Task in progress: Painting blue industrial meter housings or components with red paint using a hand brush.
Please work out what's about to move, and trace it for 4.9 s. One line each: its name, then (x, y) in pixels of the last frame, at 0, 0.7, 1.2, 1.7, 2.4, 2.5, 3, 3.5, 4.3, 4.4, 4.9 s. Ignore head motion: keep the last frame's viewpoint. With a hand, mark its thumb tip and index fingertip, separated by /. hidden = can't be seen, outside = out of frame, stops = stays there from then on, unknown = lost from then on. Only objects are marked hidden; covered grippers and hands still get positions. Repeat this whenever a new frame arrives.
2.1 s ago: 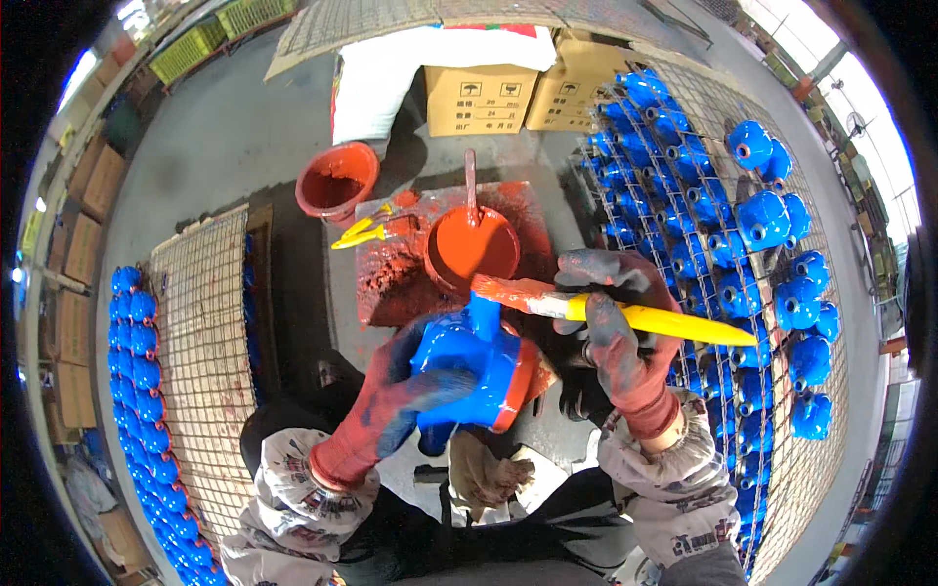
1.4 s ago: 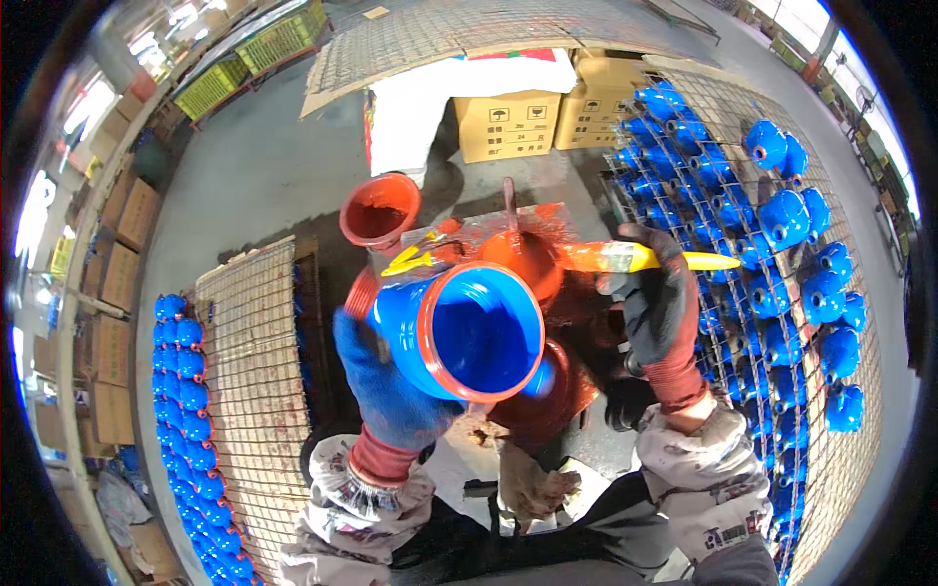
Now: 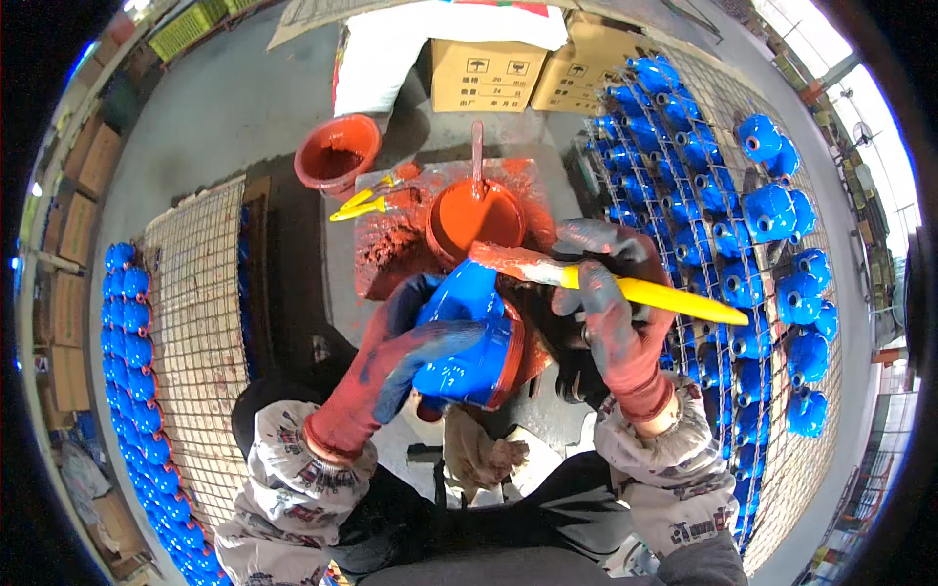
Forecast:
yellow-handled paint brush: (604, 284) (607, 295) (539, 284) (368, 291) (382, 274) stops
blue meter housing: (469, 340) (464, 407) (286, 248) (209, 264) (343, 250) (370, 277) (403, 346) (352, 342) (356, 352) (358, 382) (434, 464)
left hand: (461, 330)/(464, 301) (431, 397)/(478, 338) (196, 256)/(268, 207) (153, 274)/(201, 222) (303, 223)/(358, 204) (337, 263)/(383, 226) (353, 328)/(423, 298) (290, 321)/(345, 280) (256, 349)/(331, 299) (266, 387)/(325, 333) (400, 502)/(417, 373)
right hand: (587, 270)/(593, 227) (643, 282)/(599, 235) (499, 297)/(494, 279) (398, 236)/(394, 228) (754, 460)/(766, 451) (751, 490)/(757, 484) (744, 518)/(762, 511) (778, 404)/(805, 384) (779, 244)/(781, 239) (800, 255)/(785, 248) (751, 532)/(749, 472)

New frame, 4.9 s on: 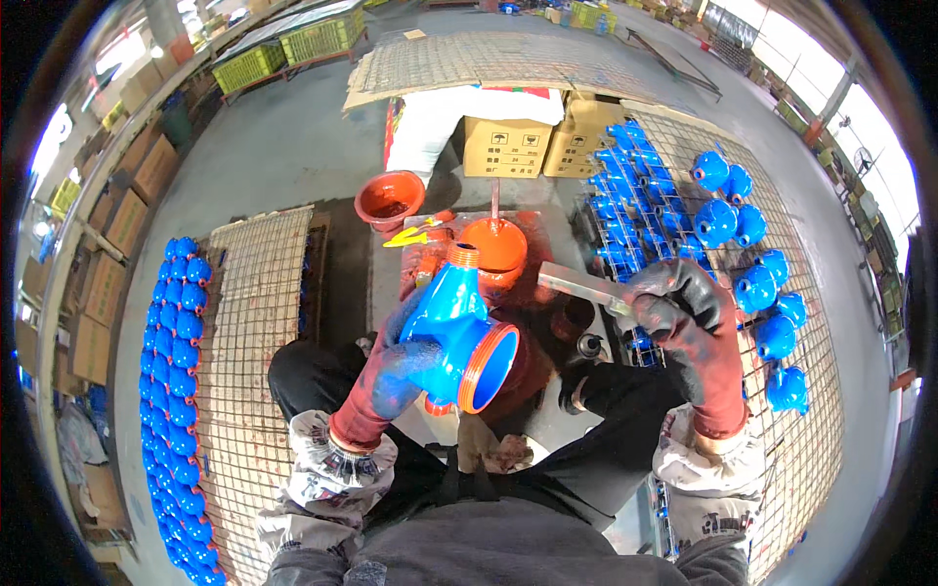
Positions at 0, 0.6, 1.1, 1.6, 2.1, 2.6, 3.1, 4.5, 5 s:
blue meter housing: (457, 337) (463, 351) (462, 346) (464, 348) (463, 352) (208, 304) (253, 432) (251, 440) (251, 440)
blue meter housing: (198, 271) (198, 271) (198, 271) (198, 271) (198, 271) (198, 271) (198, 271) (216, 267) (243, 227)
metal scraper knife: (589, 290) (549, 340) (555, 337) (537, 351) (529, 353) (524, 313) (522, 291) hidden (445, 249)
left hand: (435, 341)/(452, 289) (441, 376)/(461, 300) (450, 375)/(459, 299) (464, 396)/(458, 304) (456, 403)/(457, 306) (225, 313)/(206, 287) (275, 441)/(245, 431) (225, 271)/(201, 254) (193, 261)/(231, 218)
right hand: (647, 318)/(635, 292) (607, 391)/(585, 345) (589, 372)/(573, 293) (555, 384)/(544, 346) (553, 374)/(527, 333) (707, 274)/(702, 256) (540, 298)/(529, 289) (420, 289)/(409, 281) (451, 259)/(455, 253)

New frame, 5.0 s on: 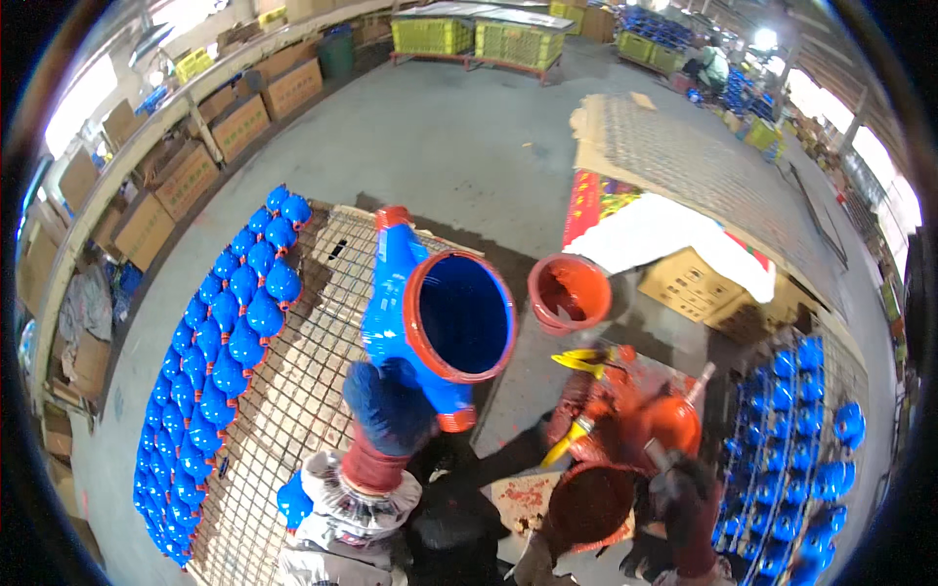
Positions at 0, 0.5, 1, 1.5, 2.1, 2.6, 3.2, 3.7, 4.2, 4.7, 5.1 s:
blue meter housing: (432, 319) (667, 573) outside outside (473, 372) (341, 343) (318, 338) (569, 390) (593, 407) (586, 417) (597, 454)
metal scraper knife: (660, 457) outside outside outside (682, 460) (443, 347) (419, 345) stops
paint-stained white rag: (541, 580) (541, 580) (541, 580) (541, 580) (541, 580) (541, 580) (541, 580) (541, 580) (525, 577) (540, 559) outside
left hand: (330, 361)/(416, 293) outside/(683, 519) outside/(722, 548) outside/(719, 570) (471, 380)/(465, 318) (341, 351)/(333, 329) (316, 368)/(308, 333) (551, 402)/(583, 325) (598, 405)/(594, 358) (581, 401)/(599, 374) (599, 467)/(611, 423)
right hand: (664, 477)/(664, 462) outside/(772, 578) outside outside (688, 484)/(683, 461) (446, 361)/(449, 340) (466, 499)/(465, 469) outside/(612, 575) (514, 543)/(530, 535) (573, 551)/(562, 534) (657, 574)/(666, 553)

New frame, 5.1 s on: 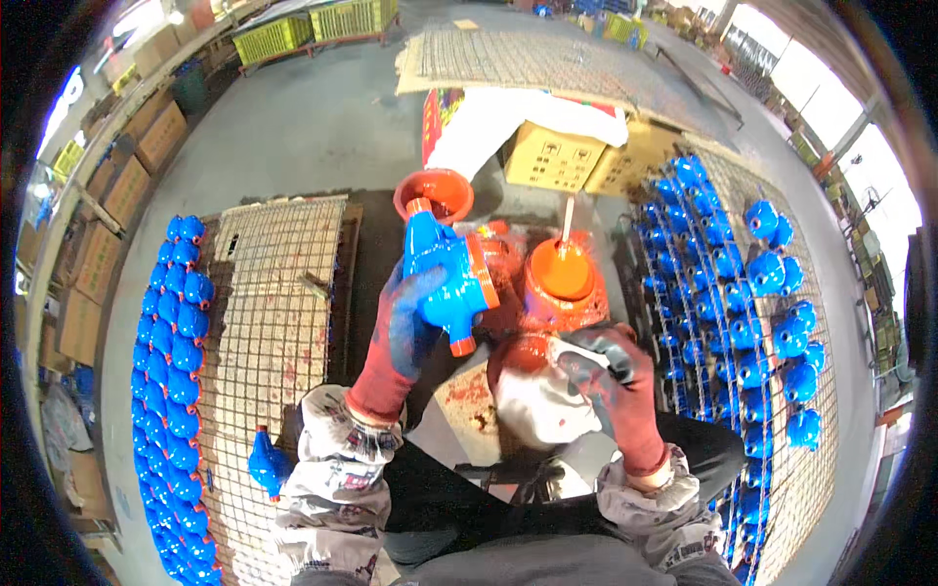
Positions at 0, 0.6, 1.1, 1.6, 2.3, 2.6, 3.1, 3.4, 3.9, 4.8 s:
blue meter housing: (447, 275) (449, 260) (450, 262) (442, 261) (423, 260) (400, 252) (228, 251) (205, 242) (207, 247) (199, 260)
paint-stained white rag: (548, 393) (511, 342) (512, 329) (506, 302) (564, 372) hidden hidden hidden hidden hidden
left hand: (436, 271)/(450, 247) (452, 285)/(441, 239) (470, 290)/(437, 245) (464, 280)/(426, 249) (417, 266)/(408, 241) (387, 257)/(397, 225) (252, 253)/(227, 242) (222, 254)/(198, 241) (215, 266)/(194, 258) (301, 483)/(257, 466)
right hand: (576, 377)/(568, 349) (524, 316)/(543, 233) (514, 286)/(533, 277) (498, 267)/(524, 261) (570, 352)/(589, 334) (544, 449)/(553, 429) (401, 359)/(394, 335) (286, 369)/(273, 355) (298, 379)/(289, 367) (461, 347)/(449, 335)

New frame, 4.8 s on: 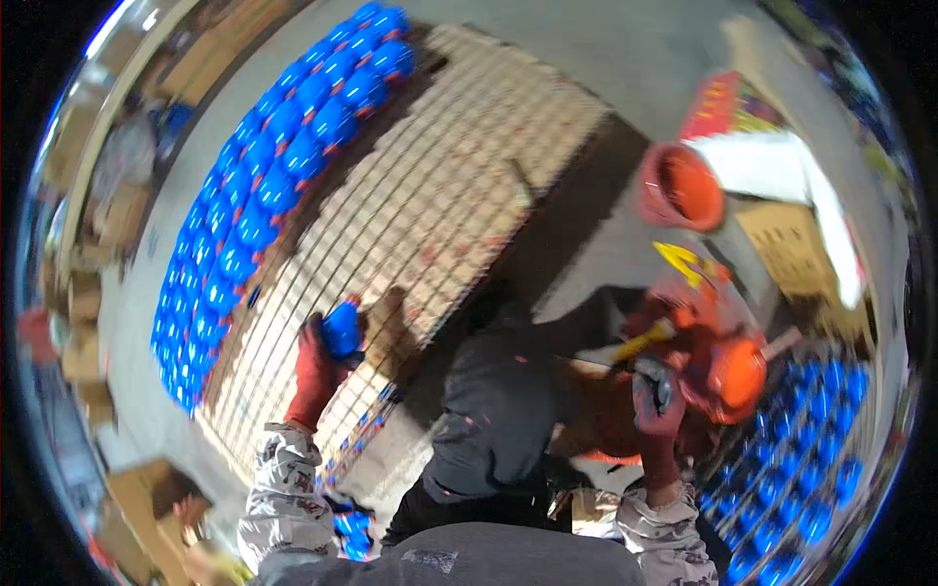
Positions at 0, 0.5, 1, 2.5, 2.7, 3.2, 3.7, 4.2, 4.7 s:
blue meter housing: (342, 331) (564, 314) outside outside outside outside hidden hidden hidden
left hand: (356, 358)/(319, 316) (425, 256)/(539, 221) outside (853, 377)/(841, 337) (865, 319)/(858, 283) (819, 345)/(833, 340) (864, 400)/(871, 366) (854, 482)/(879, 462) (845, 467)/(866, 457)
right hand: (633, 382)/(634, 363) (696, 556)/(719, 541) outside outside outside outside (720, 578)/(743, 575) (750, 533)/(774, 530) (750, 541)/(767, 537)

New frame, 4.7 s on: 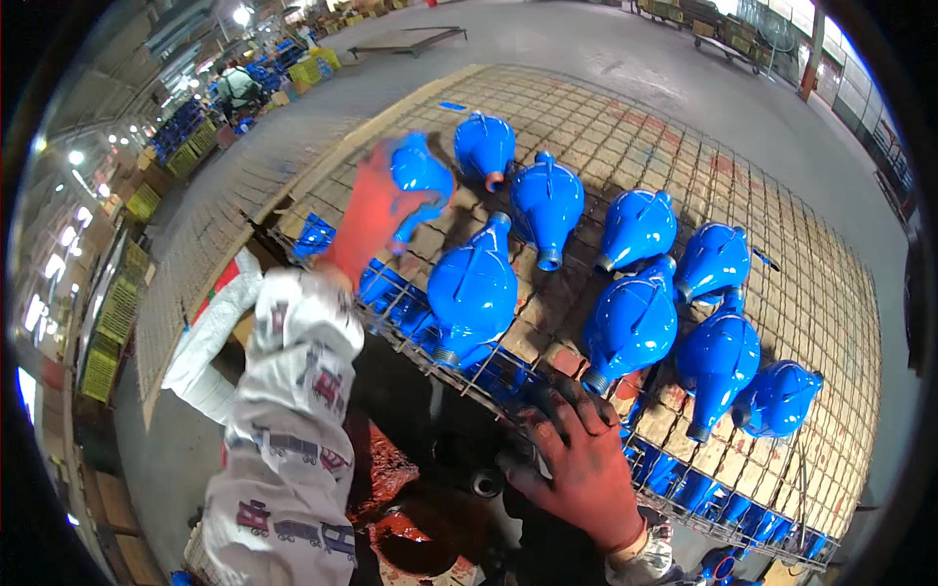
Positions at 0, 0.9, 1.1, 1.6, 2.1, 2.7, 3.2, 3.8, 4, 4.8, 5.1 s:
blue meter housing: (416, 183) (138, 544) (155, 564) (174, 585) (178, 573) (182, 572) (211, 556) (220, 567) (225, 558) (254, 489) (320, 281)
metal scraper knife: hidden outside outside outside outside hidden hidden hidden hidden (245, 443) hidden
left hand: (433, 196)/(408, 143) (117, 554)/(105, 518) (153, 583)/(143, 546) outside/(156, 567) outside/(161, 561) (168, 581)/(158, 561) (177, 570)/(180, 538) (186, 573)/(187, 547) (200, 570)/(200, 543) (244, 510)/(230, 474) (333, 311)/(287, 248)
right hand: (515, 471)/(529, 413) (487, 470)/(475, 423) (371, 573)/(349, 551) (363, 584)/(365, 567) (273, 585)/(258, 568) (308, 583)/(307, 566) outside outside outside (523, 213)/(543, 198) (489, 174)/(499, 153)

